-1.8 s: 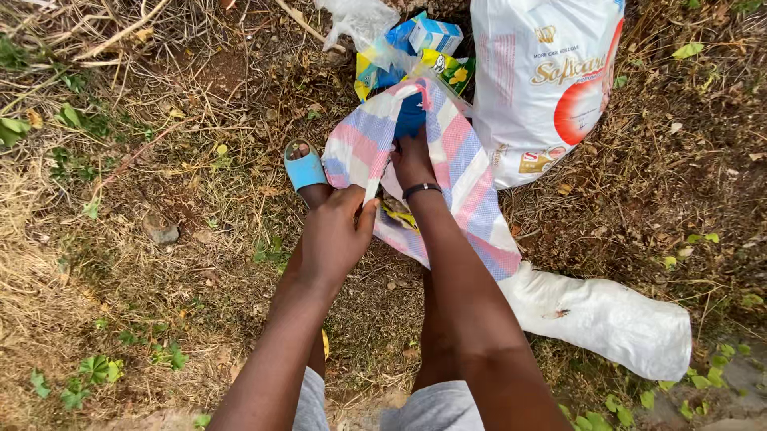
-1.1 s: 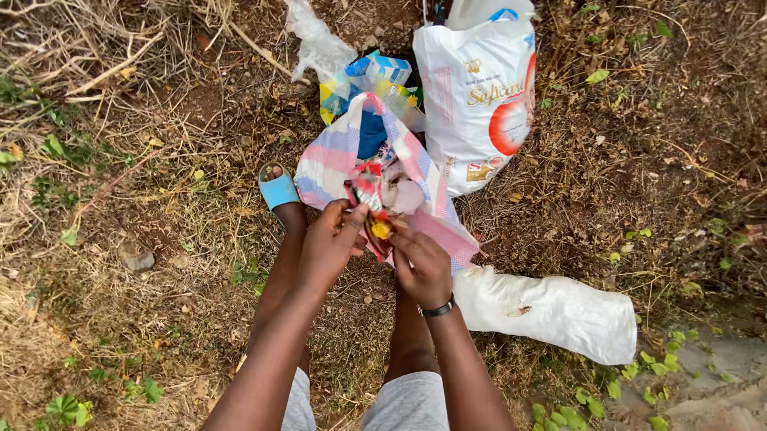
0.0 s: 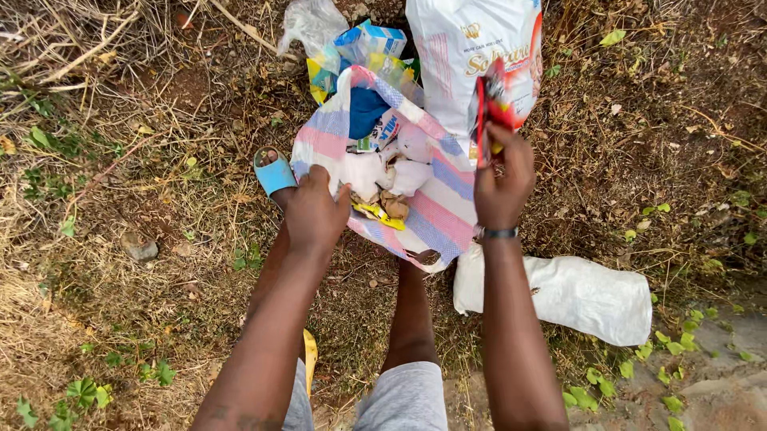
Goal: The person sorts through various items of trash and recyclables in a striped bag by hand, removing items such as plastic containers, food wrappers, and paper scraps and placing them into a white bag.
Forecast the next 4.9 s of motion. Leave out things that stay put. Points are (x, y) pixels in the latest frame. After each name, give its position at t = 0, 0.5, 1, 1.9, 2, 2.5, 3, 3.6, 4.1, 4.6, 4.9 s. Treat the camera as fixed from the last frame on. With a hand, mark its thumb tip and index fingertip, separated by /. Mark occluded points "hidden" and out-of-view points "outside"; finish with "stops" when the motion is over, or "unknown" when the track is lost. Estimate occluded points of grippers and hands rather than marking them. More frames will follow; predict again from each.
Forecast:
pink, blue and white striped bag: (383, 168) (381, 161) (372, 168) (380, 164) (380, 162) (369, 144) (369, 144) (389, 169) (385, 169) (381, 166) (384, 143)
red and silver foil wrapper: (494, 110) (418, 74) (401, 46) stops
crumpled milk pouch: (381, 132) (381, 132) (381, 132) (361, 148) (361, 147) (408, 171) (404, 183) (443, 101) (426, 73) stops
yellow instant noodle packet: (379, 214) (379, 214) (379, 214) (379, 214) (379, 214) (379, 214) (379, 214) (379, 214) (370, 212) (384, 213) (407, 200)
left hand: (347, 185)/(325, 179) (326, 191)/(319, 196) (333, 183)/(321, 192) (352, 213)/(332, 173) (356, 210)/(334, 160) (378, 190)/(369, 173) (392, 192)/(384, 160) (343, 250)/(348, 253) (343, 252)/(346, 257) (351, 250)/(354, 250) (376, 227)/(351, 184)
right hand: (493, 157)/(491, 128) (427, 87)/(425, 76) (445, 114)/(440, 92) (393, 164)/(391, 162) (390, 161)/(389, 154) (441, 212)/(438, 193) (442, 238)/(429, 216) (467, 117)/(492, 94) (391, 223)/(391, 198) (408, 212)/(406, 201) (448, 212)/(442, 203)

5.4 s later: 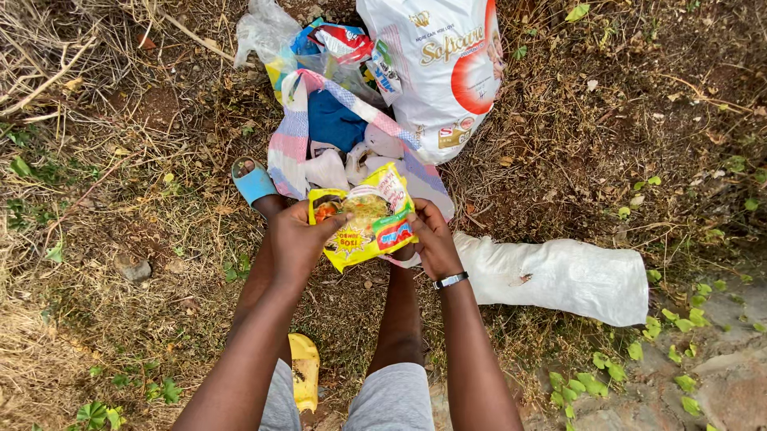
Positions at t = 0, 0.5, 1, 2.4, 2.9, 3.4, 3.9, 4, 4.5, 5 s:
pink, blue and white striped bag: (350, 150) (350, 150) (350, 150) (350, 150) (347, 177) (334, 176) (342, 177) stops
yellow instant noodle packet: (362, 219) (344, 187) (333, 169) (365, 187) (385, 85) (362, 108) (369, 99) (370, 110) stops
crumpled brown paper: hidden (405, 208) (405, 205) (368, 216) (391, 84) (364, 86) (371, 74) (366, 86) stops
left hand: (345, 216)/(340, 209) (317, 196)/(323, 198) (307, 205)/(307, 199) (346, 221)/(347, 194) (313, 256)/(317, 262) (304, 267)/(304, 272) (293, 272)/(292, 281) (294, 268)/(293, 277) (303, 267)/(303, 273) (308, 265)/(309, 267)
right hand: (412, 216)/(406, 205) (432, 209)/(425, 199) (410, 226)/(428, 198) (394, 234)/(395, 200) (416, 95)/(425, 81) (390, 86)/(407, 88) (388, 127)/(383, 96) (397, 125)/(392, 91) (345, 230)/(329, 223) (358, 230)/(359, 226)

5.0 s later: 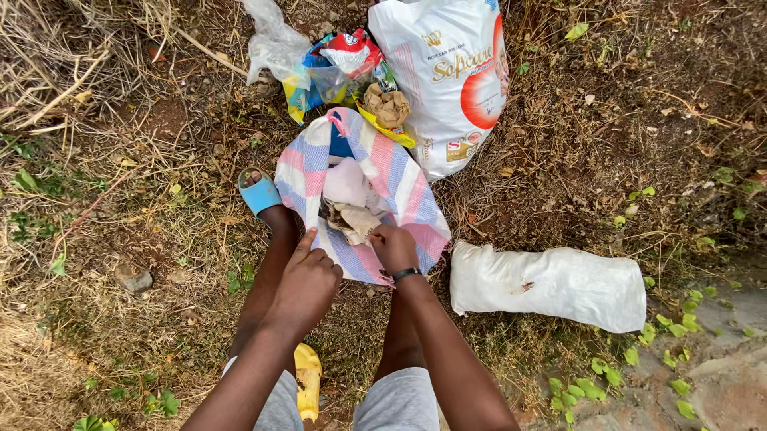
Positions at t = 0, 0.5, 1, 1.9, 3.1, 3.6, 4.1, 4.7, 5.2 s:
pink, blue and white striped bag: (360, 192) (364, 190) (363, 180) (357, 176) stops
crumpled newspaper sheet: (355, 220) (381, 227) (395, 223) (386, 239) (386, 249) (372, 248) (373, 249) (362, 255) (373, 244)
left hand: (325, 277)/(327, 278) (351, 274)/(335, 272) (364, 258)/(362, 257) (357, 252)/(342, 229) (346, 265)/(347, 271) (338, 279)/(342, 251) (342, 271)/(341, 259) (332, 272)/(337, 260) (342, 265)/(332, 253)
right hand: (371, 238)/(371, 234) (418, 245)/(416, 238) (432, 249)/(428, 239) (441, 260)/(440, 248) (452, 249)/(457, 235) (428, 259)/(449, 268) (428, 264)/(435, 265) (407, 257)/(415, 244) (418, 251)/(416, 263)

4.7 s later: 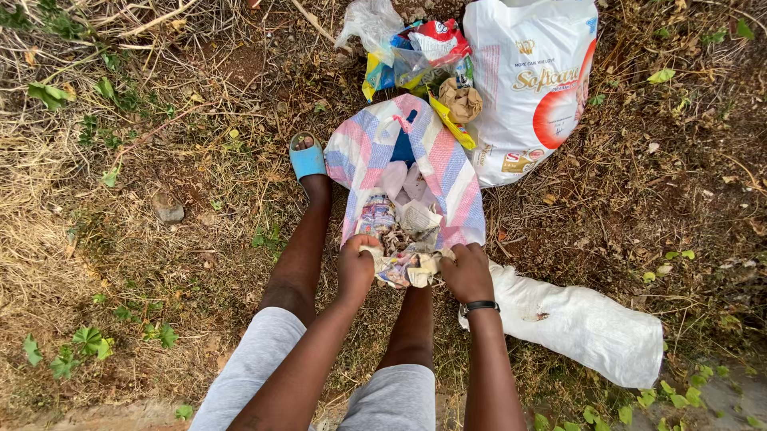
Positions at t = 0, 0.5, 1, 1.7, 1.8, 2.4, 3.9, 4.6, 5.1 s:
pink, blue and white striped bag: (405, 171) (405, 171) (405, 171) (405, 171) (405, 171) (405, 171) (405, 171) (405, 171) (419, 179)
crumpled newspaper sheet: (401, 245) (411, 238) (418, 247) (416, 269) (412, 269) (414, 259) (476, 273) (469, 284) (556, 113)
left hand: (367, 254)/(376, 244) (374, 251)/(366, 237) (384, 273)/(380, 258) (379, 264)/(391, 252) (381, 259)/(392, 258) (361, 267)/(374, 264) (475, 343)/(475, 270) (453, 310)/(468, 269) (386, 205)/(360, 193)
right hand: (444, 259)/(454, 249) (456, 256)/(450, 267) (469, 258)/(465, 276) (458, 273)/(458, 254) (455, 272)/(452, 259) (461, 280)/(454, 276) (524, 295)/(510, 280) (470, 309)/(482, 279) (549, 131)/(569, 126)

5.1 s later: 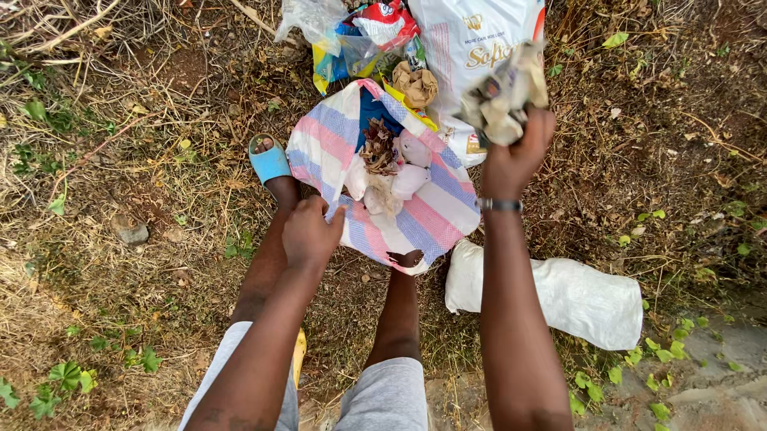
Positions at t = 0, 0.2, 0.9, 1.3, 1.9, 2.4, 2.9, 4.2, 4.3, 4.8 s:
pink, blue and white striped bag: (383, 174) (383, 165) (381, 166) (377, 172) (372, 181) (370, 169) (370, 162) (391, 158) (382, 161) (347, 176)
crumpled newspaper sheet: (506, 93) (459, 61) (485, 117) (485, 117) (432, 107) (425, 75) (407, 67) stops
small pale paper scrap: (382, 195) (382, 195) (386, 193) (429, 182) (458, 85) hidden hidden hidden hidden hidden
flat white milk pouch with green edge: hidden hidden hidden hidden hidden hidden hidden (348, 142) (348, 150) (382, 190)
left hand: (345, 207)/(317, 198) (328, 201)/(317, 214) (339, 219)/(326, 228) (336, 217)/(322, 228) (290, 239)/(284, 244) (291, 229)/(286, 233) (326, 176)/(303, 152) (314, 144)/(307, 151) (314, 147)/(304, 151) (356, 231)/(333, 216)
right hand: (496, 115)/(515, 107) (453, 79)/(488, 50) (410, 215)/(399, 202) (445, 202)/(462, 189) (462, 117)/(464, 104) (417, 106)/(419, 92) (440, 159)/(427, 154) (356, 174)/(363, 175) (368, 183)/(376, 183) (407, 228)/(408, 226)

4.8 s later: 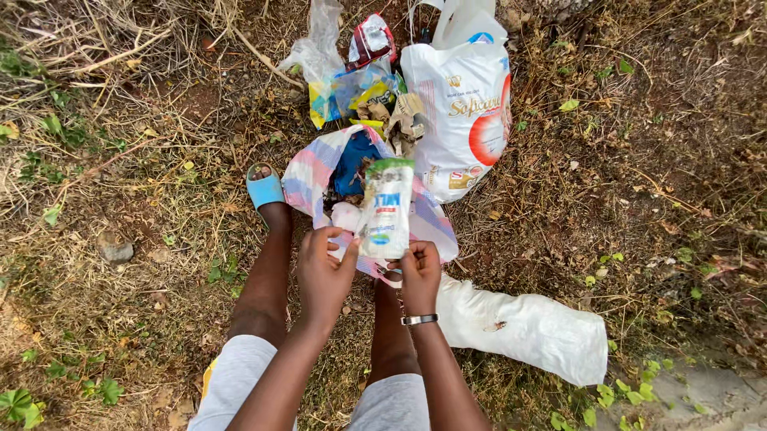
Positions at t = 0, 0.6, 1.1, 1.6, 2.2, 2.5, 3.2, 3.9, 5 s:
pink, blue and white striped bag: (354, 198) (354, 198) (359, 198) (377, 190) (377, 179) (384, 183) (377, 197) (395, 187) (343, 186)
flat white milk pouch with green edge: (387, 208) (416, 210) (452, 109) (440, 105) (433, 119) stops
left hand: (361, 245)/(341, 231) (358, 265)/(363, 257) (306, 213)/(298, 218) (299, 215)/(296, 218) (305, 199)/(297, 204) (328, 166)/(308, 152) (298, 172)/(296, 178) (349, 142)/(341, 140) (282, 181)/(272, 188)
right hand: (403, 251)/(404, 249) (442, 253)/(443, 249) (485, 151)/(485, 147) (469, 134)/(470, 132) (379, 233)/(384, 221) (359, 255)/(347, 242) (350, 292)/(333, 273) (442, 233)/(476, 206) (401, 216)/(407, 230)

